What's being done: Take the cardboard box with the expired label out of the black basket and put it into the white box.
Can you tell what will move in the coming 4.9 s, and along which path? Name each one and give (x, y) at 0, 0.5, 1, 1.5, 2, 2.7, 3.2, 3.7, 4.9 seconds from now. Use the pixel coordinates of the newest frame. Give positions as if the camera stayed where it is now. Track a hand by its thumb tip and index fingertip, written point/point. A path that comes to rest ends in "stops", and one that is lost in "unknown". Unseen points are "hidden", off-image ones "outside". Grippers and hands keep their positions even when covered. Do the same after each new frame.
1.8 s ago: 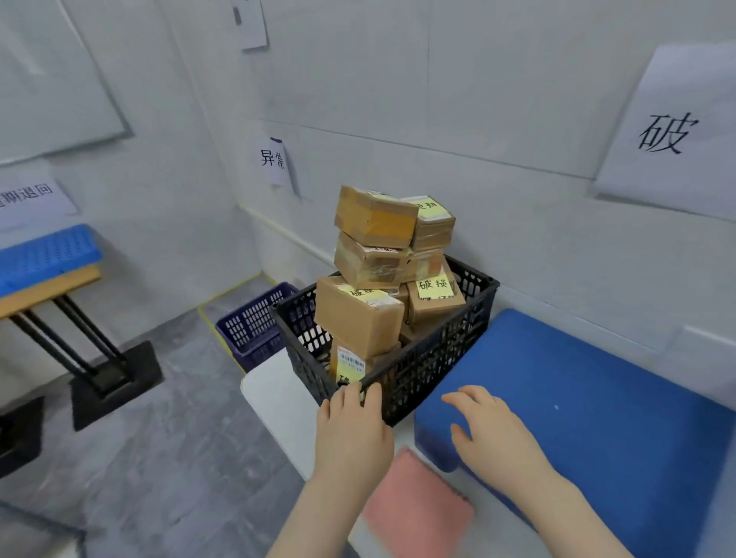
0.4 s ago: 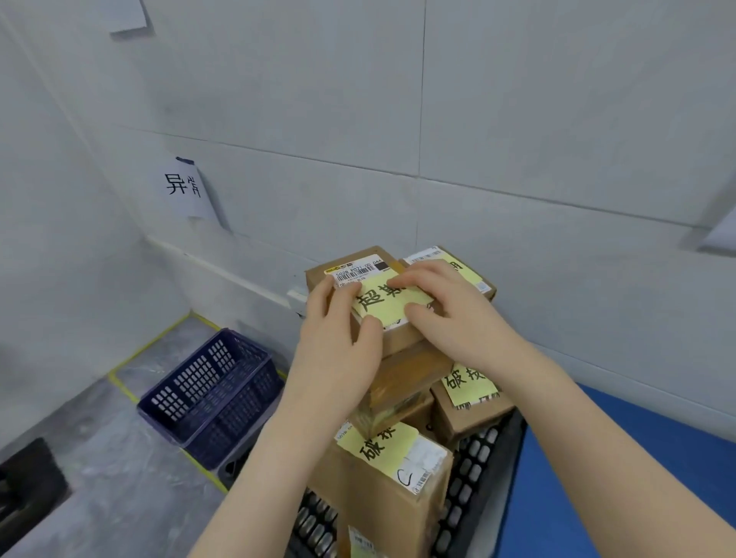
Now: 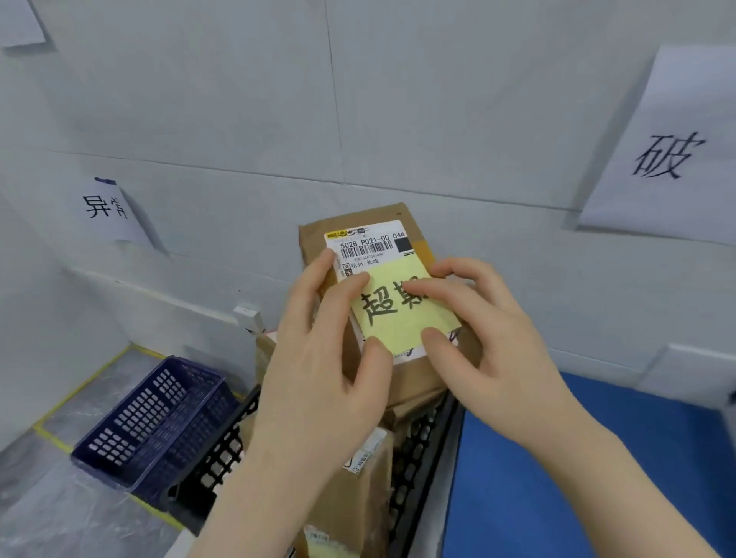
expired-label box with orange tape: (385, 299) outside outside outside outside outside outside stops
left hand: (377, 337)/(376, 271) outside unknown
right hand: (427, 328)/(405, 290) outside unknown

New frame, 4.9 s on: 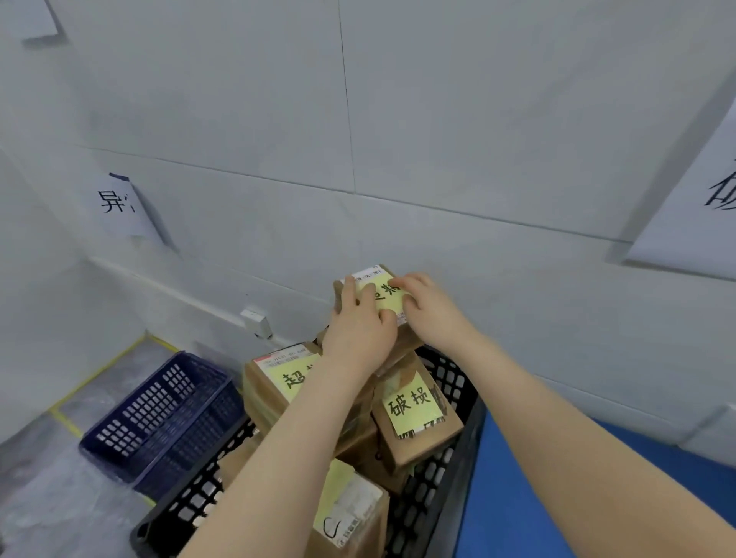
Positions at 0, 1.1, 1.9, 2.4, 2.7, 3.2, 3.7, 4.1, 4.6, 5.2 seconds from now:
small expired-label box: (379, 305) outside outside outside outside outside outside stops
taped expired-label box with red-marked waybill: (293, 385) (293, 385) (293, 385) (293, 385) (293, 385) (293, 385) (293, 385) (293, 385) (295, 394) (301, 416)
left hand: (381, 308)/(370, 283) outside outside outside outside outside outside (351, 556)/(336, 486) (284, 409)/(277, 381) (296, 468)/(286, 402)
right hand: (410, 297)/(391, 282) outside outside outside outside outside outside (438, 537)/(411, 496) (337, 381)/(319, 365) (330, 427)/(308, 401)

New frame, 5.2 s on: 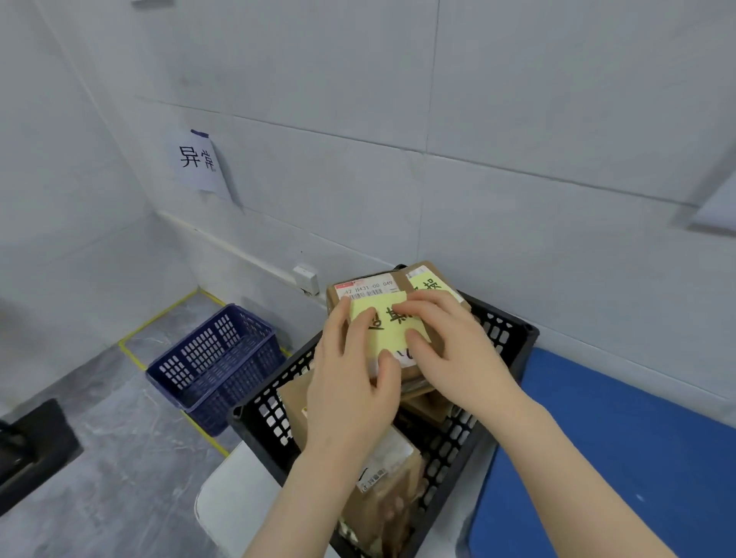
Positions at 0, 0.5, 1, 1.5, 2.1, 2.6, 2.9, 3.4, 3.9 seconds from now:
taped expired-label box with red-marked waybill: (379, 326) (629, 404) outside outside outside outside outside outside outside
left hand: (388, 349)/(376, 305) (641, 467)/(634, 390) outside unknown
right hand: (409, 329)/(392, 308) (707, 468)/(677, 404) outside unknown

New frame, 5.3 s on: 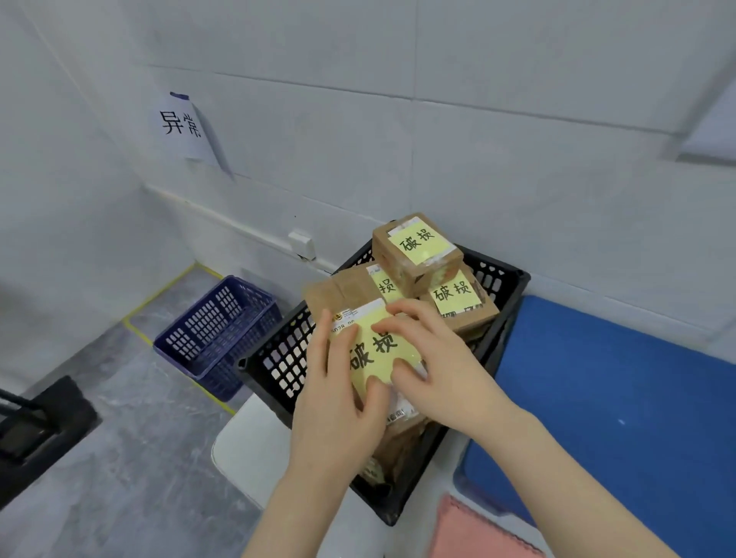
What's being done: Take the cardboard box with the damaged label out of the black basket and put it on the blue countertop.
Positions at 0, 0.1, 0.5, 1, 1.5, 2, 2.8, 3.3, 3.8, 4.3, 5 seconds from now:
long damaged-label box marked C: (366, 345) (403, 324) (611, 330) (728, 396) outside outside outside stops
small damaged-label box: (416, 251) (416, 251) (416, 251) (416, 251) (416, 251) (416, 251) (416, 251) (414, 245) (402, 254) (476, 256) (665, 312)
left hand: (378, 380)/(363, 327) (407, 362)/(395, 305) (598, 368)/(599, 304) (735, 419)/outside outside outside (619, 320)/(625, 286) (430, 254)/(412, 231) (408, 266)/(397, 240) (476, 273)/(477, 236) (698, 338)/(719, 300)
right hand: (397, 359)/(374, 329) (434, 344)/(410, 307) (649, 370)/(625, 316) outside outside outside (660, 349)/(641, 310) (492, 294)/(475, 271) (420, 255)/(406, 237) (505, 266)/(494, 235) outside

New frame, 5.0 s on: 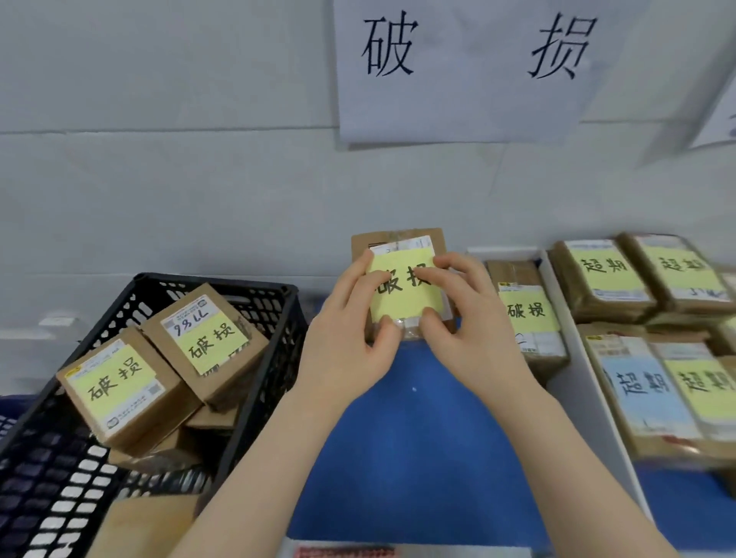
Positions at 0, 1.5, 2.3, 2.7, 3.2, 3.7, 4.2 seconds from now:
small damaged-label box: (403, 284) (459, 304) stops
damaged-label box marked 7786: (209, 342) (209, 342) (203, 338) (203, 333) (208, 281) (357, 298) (387, 353)
left hand: (389, 322)/(392, 281) (422, 296)/(413, 266) (202, 356)/(185, 332) (202, 357)/(191, 324) (195, 319)/(186, 282) (339, 334)/(344, 298) (372, 373)/(383, 350)
right hand: (428, 311)/(414, 272) (478, 327)/(454, 292) (222, 329)/(203, 317) (226, 332)/(201, 316) (240, 298)/(216, 267) (385, 323)/(364, 288) (407, 370)/(393, 342)

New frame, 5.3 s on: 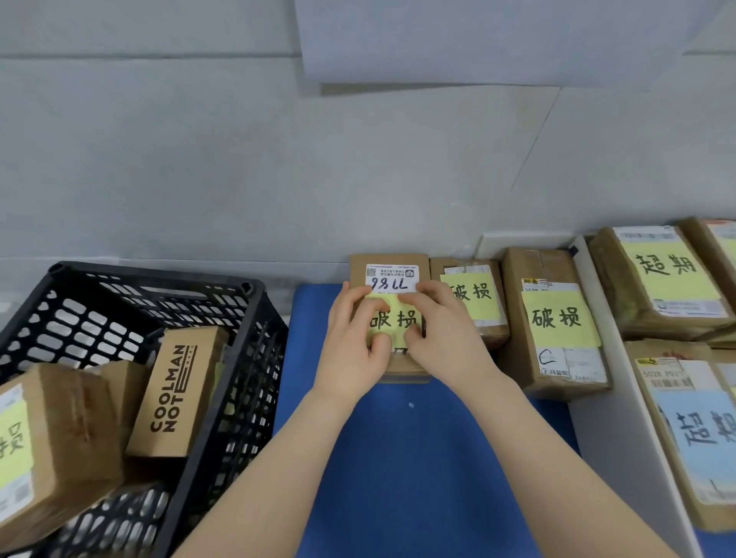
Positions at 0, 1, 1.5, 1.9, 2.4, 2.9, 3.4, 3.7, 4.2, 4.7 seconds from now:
damaged-label box with yellow-logo waybill: (46, 449) (33, 448) (69, 426) (127, 372) (456, 427) (498, 443) (527, 416) (552, 430) stops
left hand: (374, 334)/(387, 312) outside outside outside outside/(489, 480) (561, 554)/(548, 476) (572, 520)/(560, 451) (263, 550)/(255, 466) (46, 469)/(46, 430) (212, 400)/(216, 358)
right hand: (415, 325)/(402, 293) (20, 486)/outside (6, 496)/outside (37, 504)/(15, 439) outside/(514, 505) (590, 533)/(569, 479) (595, 531)/(572, 465) (437, 486)/(412, 432) (161, 450)/(131, 408) (214, 391)/(198, 344)

